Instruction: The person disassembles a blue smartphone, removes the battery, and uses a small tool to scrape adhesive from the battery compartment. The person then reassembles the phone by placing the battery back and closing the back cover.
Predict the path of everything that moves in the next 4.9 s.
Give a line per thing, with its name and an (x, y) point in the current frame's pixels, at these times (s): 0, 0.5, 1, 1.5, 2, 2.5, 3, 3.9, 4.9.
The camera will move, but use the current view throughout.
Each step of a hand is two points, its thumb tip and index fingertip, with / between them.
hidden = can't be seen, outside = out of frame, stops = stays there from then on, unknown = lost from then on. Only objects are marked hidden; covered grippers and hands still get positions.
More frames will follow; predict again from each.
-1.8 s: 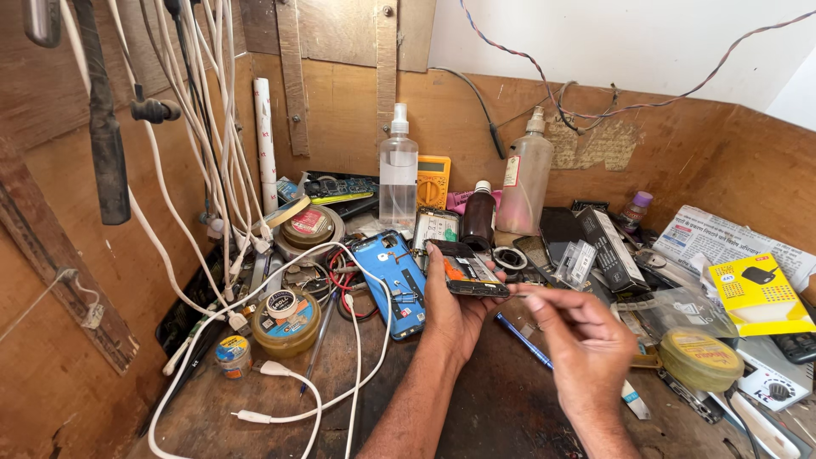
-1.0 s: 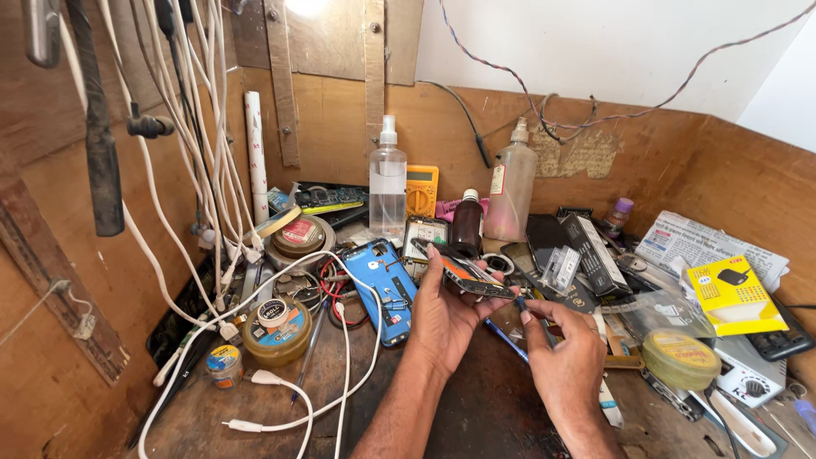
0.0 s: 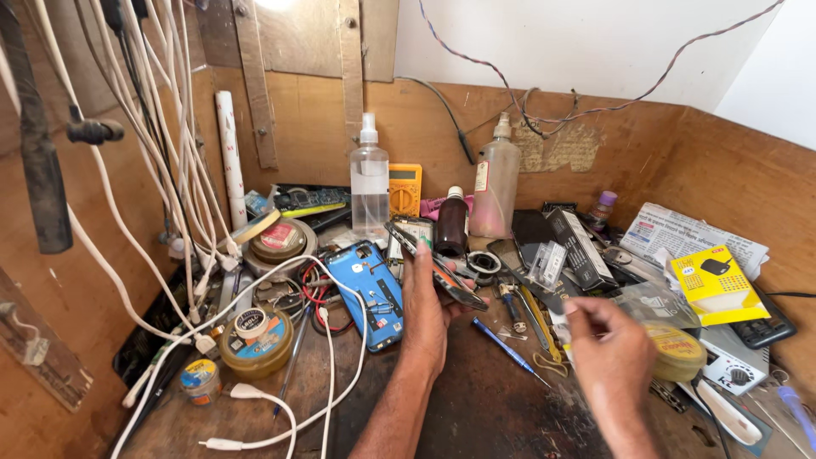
black smartphone with exposed battery: (440, 269) (439, 274) (438, 277) (439, 276) (458, 284) (464, 283) (455, 295) (435, 299) (440, 292)
left hand: (420, 251)/(434, 244) (407, 254)/(455, 268) (405, 255)/(449, 266) (409, 254)/(457, 269) (427, 261)/(461, 263) (429, 264)/(472, 270) (420, 274)/(462, 273) (401, 274)/(446, 278) (405, 271)/(448, 274)
right hand: (565, 310)/(569, 304) (544, 314)/(542, 311) (549, 300)/(547, 297) (581, 354)/(591, 357) (538, 324)/(546, 322) (469, 316)/(476, 304) (505, 329)/(513, 319) (485, 336)/(492, 328) (548, 333)/(553, 325)

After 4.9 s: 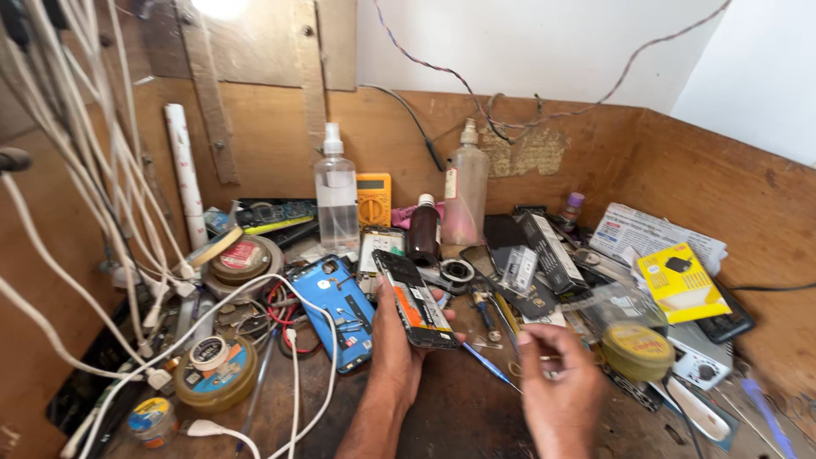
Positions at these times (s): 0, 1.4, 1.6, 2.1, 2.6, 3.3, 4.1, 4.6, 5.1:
black smartphone with exposed battery: (416, 301) (452, 304) (454, 303) (458, 304) (452, 302) (449, 300) (451, 301) (437, 293) (423, 283)
small brush with green and white handle: (87, 427) (87, 427) (87, 427) hidden hidden hidden (113, 419) (325, 262) (537, 304)
left hand: (378, 282)/(424, 282) (416, 278)/(454, 289) (414, 276)/(454, 282) (411, 275)/(453, 276) (418, 286)/(464, 287) (408, 278)/(453, 277) (410, 278)/(455, 280) (408, 276)/(454, 276) (376, 262)/(440, 267)
right hand: (524, 336)/(529, 328) (344, 361)/(346, 348) (246, 426)/(255, 404) outside/(138, 447) outside outside/(98, 451) (172, 423)/(108, 405) (412, 287)/(402, 270) (530, 334)/(513, 314)

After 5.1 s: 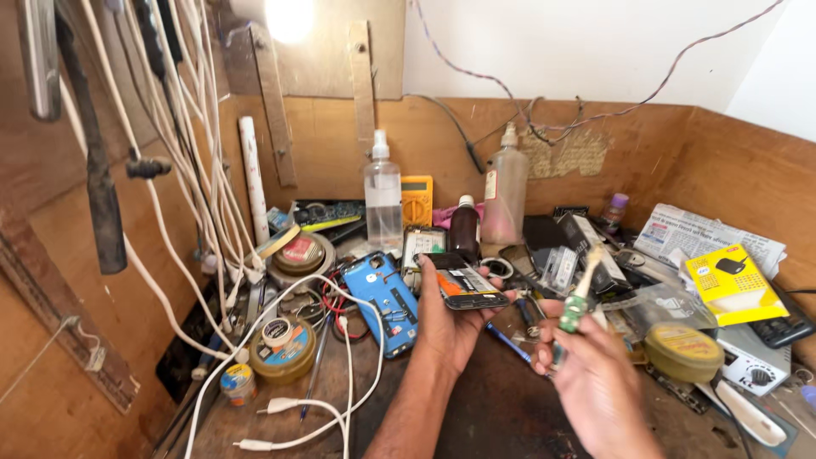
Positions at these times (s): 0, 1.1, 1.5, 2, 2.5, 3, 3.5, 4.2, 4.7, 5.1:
black smartphone with exposed battery: (462, 282) (454, 267) (456, 270) (461, 270) (457, 270) (455, 270) (457, 272) (435, 263) stops
small brush with green and white handle: (576, 303) (482, 310) (499, 305) (489, 309) (512, 300) (531, 294) (491, 303) (548, 337) (531, 359) (526, 336)
left hand: (418, 260)/(479, 266) (410, 255)/(459, 249) (412, 258)/(461, 250) (414, 258)/(464, 254) (416, 257)/(463, 253) (414, 258)/(462, 253) (413, 255)/(467, 254) (393, 245)/(431, 241) (399, 245)/(439, 242) (399, 244)/(444, 243)
right hand: (570, 334)/(552, 314) (490, 322)/(492, 292) (498, 311)/(500, 281) (493, 319)/(492, 292) (515, 314)/(520, 287) (530, 311)/(537, 281) (498, 324)/(496, 293) (531, 359)/(535, 362) (521, 380)/(540, 389) (518, 356)/(523, 362)

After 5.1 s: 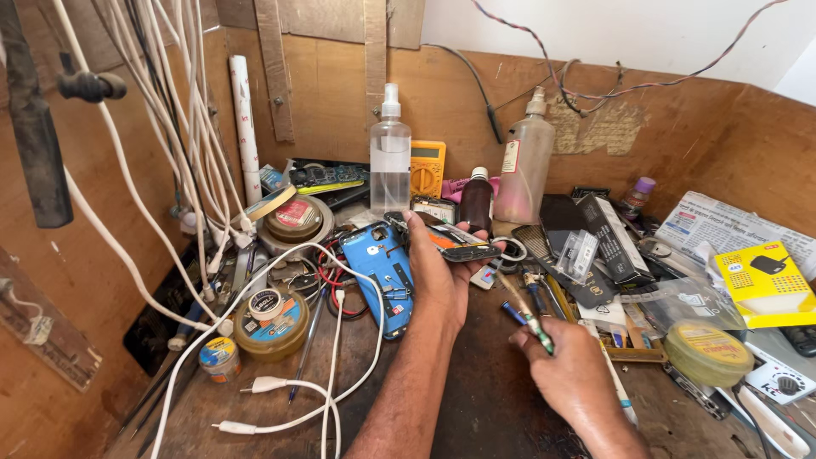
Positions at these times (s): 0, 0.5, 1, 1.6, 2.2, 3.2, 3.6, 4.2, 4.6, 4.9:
black smartphone with exposed battery: (446, 238) (456, 242) (460, 251) (463, 252) (470, 251) stops
small brush with green and white handle: (530, 321) (548, 286) (510, 292) (511, 294) (560, 281) (524, 295) (546, 291) (580, 285) (572, 287) (566, 284)
left hand: (403, 215)/(451, 217) (406, 218)/(467, 222) (418, 237)/(473, 233) (419, 239)/(472, 234) (421, 235)/(482, 232) (421, 235)/(479, 234) (420, 236)/(479, 234) (422, 235)/(484, 233) (421, 234)/(485, 230) (430, 222)/(484, 231)
right hand: (519, 340)/(524, 347) (558, 299)/(550, 296) (509, 307)/(516, 270) (510, 303)/(516, 269) (552, 299)/(569, 267) (520, 306)/(525, 269) (538, 300)/(552, 263) (571, 304)/(579, 286) (566, 302)/(557, 302) (561, 298)/(568, 296)

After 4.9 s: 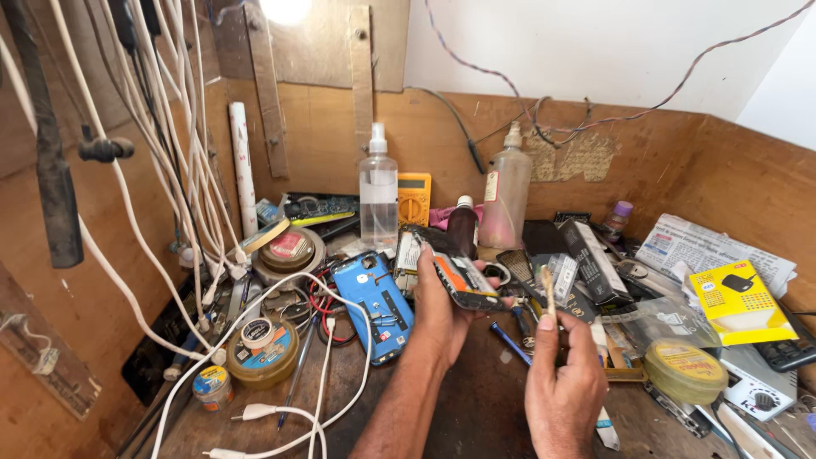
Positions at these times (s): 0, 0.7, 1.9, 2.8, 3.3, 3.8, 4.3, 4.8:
black smartphone with exposed battery: (459, 274) (462, 318) (482, 314) (513, 348) (446, 353) (428, 344) (471, 370) (471, 370)
small brush with green and white handle: (551, 306) (523, 322) (528, 333) (515, 302) hidden hidden hidden hidden
left hand: (420, 249)/(472, 256) (493, 307)/(465, 298) (502, 281)/(457, 290) (476, 399)/(492, 310) (430, 401)/(401, 361) (422, 390)/(387, 337) (474, 428)/(422, 339) (481, 396)/(431, 329)
right hand: (546, 320)/(554, 318) (519, 337)/(535, 323) (522, 342)/(519, 333) (533, 299)/(520, 314) (494, 351)/(512, 320) (459, 357)/(492, 298) (505, 323)/(538, 293) (512, 327)/(530, 303)

